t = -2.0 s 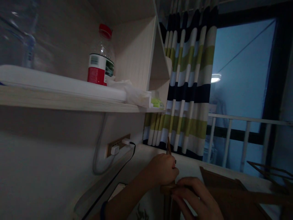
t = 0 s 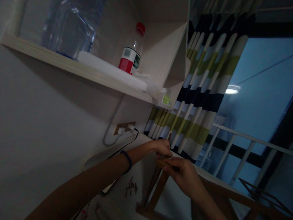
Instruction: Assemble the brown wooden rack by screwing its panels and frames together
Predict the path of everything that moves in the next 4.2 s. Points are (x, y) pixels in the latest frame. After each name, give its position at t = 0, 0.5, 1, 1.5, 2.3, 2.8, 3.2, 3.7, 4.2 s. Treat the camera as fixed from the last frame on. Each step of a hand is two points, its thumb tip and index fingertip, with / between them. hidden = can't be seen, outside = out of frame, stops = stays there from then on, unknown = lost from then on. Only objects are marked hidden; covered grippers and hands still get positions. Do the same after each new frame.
small metal hex key: (171, 154) (170, 151) hidden hidden hidden hidden hidden hidden (170, 145)
left hand: (169, 157)/(167, 157) (167, 157)/(167, 157) (167, 156)/(166, 153) (168, 156)/(166, 154) (169, 156)/(166, 155) (173, 148)/(174, 154) (172, 145)/(174, 155) (172, 146)/(172, 154) (170, 149)/(173, 156)
right hand: (165, 168)/(160, 163) (165, 167)/(168, 158) (168, 168)/(165, 160) (167, 167)/(162, 160) (164, 166)/(164, 161) (164, 166)/(164, 162) (164, 167)/(164, 160) (165, 171)/(167, 161) (173, 146)/(168, 142)

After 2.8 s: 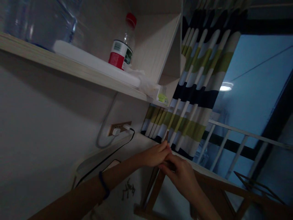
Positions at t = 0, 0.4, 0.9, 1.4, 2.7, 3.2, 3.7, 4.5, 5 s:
small metal hex key: hidden hidden hidden (167, 144) (170, 182) (165, 175) hidden hidden hidden
left hand: (170, 147)/(171, 153) (168, 144)/(171, 154) (169, 145)/(169, 153) (167, 148)/(170, 156) (164, 151)/(170, 156) (163, 150)/(170, 157) (163, 151)/(170, 156) (161, 154)/(168, 156) (161, 153)/(166, 155)
right hand: (161, 166)/(161, 163) (161, 168)/(161, 161) (163, 171)/(164, 161) (170, 145)/(165, 141) (170, 186)/(173, 176) (168, 183)/(162, 176) (172, 185)/(166, 178) (169, 182)/(162, 173) (167, 182)/(162, 173)

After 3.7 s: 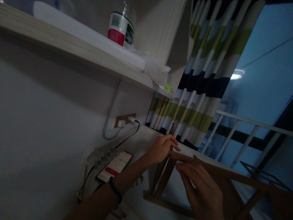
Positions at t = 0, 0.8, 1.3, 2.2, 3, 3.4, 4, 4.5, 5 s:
brown wooden rack frame: (224, 190) (224, 190) (224, 190) (222, 189) (222, 190) (220, 189) stops
small metal hex key: hidden hidden hidden hidden (179, 150) (177, 156) (171, 160) (167, 160) (162, 160)
left hand: (171, 142)/(179, 147) (170, 145)/(177, 147) (169, 144)/(175, 146) (164, 143)/(178, 155) (164, 143)/(177, 149) (162, 145)/(176, 154) (173, 169)/(176, 154) (174, 166)/(178, 150) (171, 165)/(177, 151)
right hand: (182, 175)/(177, 169) (179, 172)/(172, 164) (177, 173)/(171, 164) (175, 176)/(168, 164) (171, 157)/(175, 145) (175, 161)/(179, 159) (172, 165)/(176, 162) (170, 164)/(172, 164) (166, 163)/(163, 161)

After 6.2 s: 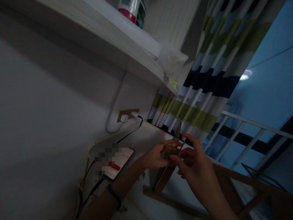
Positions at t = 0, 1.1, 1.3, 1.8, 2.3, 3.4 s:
small metal hex key: (182, 145) (170, 160) (163, 156) (161, 153) (179, 150) (173, 157)
right hand: (175, 155)/(181, 137) (175, 166)/(171, 167) (170, 162)/(163, 161) (169, 159)/(164, 158) (181, 152)/(182, 152) (178, 161)/(176, 160)

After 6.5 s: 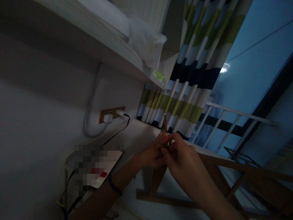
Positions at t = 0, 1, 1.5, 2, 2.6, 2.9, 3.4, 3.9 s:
brown wooden rack frame: hidden (216, 180) (217, 181) (219, 182) (220, 181) (220, 182) (222, 184) (224, 183)
small metal hex key: (168, 144) (159, 157) (165, 151) (171, 145) (163, 153) (162, 154) (167, 148) (173, 142)
right hand: (166, 151)/(164, 144) (164, 161)/(159, 162) (163, 158)/(157, 157) (172, 146)/(172, 146) (172, 168)/(162, 163) (165, 170)/(154, 161) (151, 160)/(151, 153) (176, 144)/(172, 145)

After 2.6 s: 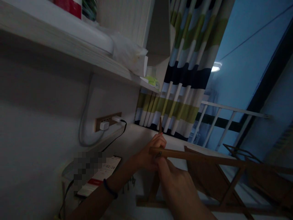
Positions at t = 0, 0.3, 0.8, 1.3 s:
small metal hex key: (157, 156) (157, 158) (161, 152) (166, 145)
left hand: (166, 165)/(162, 153) (166, 162)/(163, 152) (165, 158)/(163, 150) (168, 160)/(167, 152)
right hand: (167, 171)/(157, 167) (160, 174)/(150, 165) (146, 165)/(146, 158) (168, 147)/(165, 148)

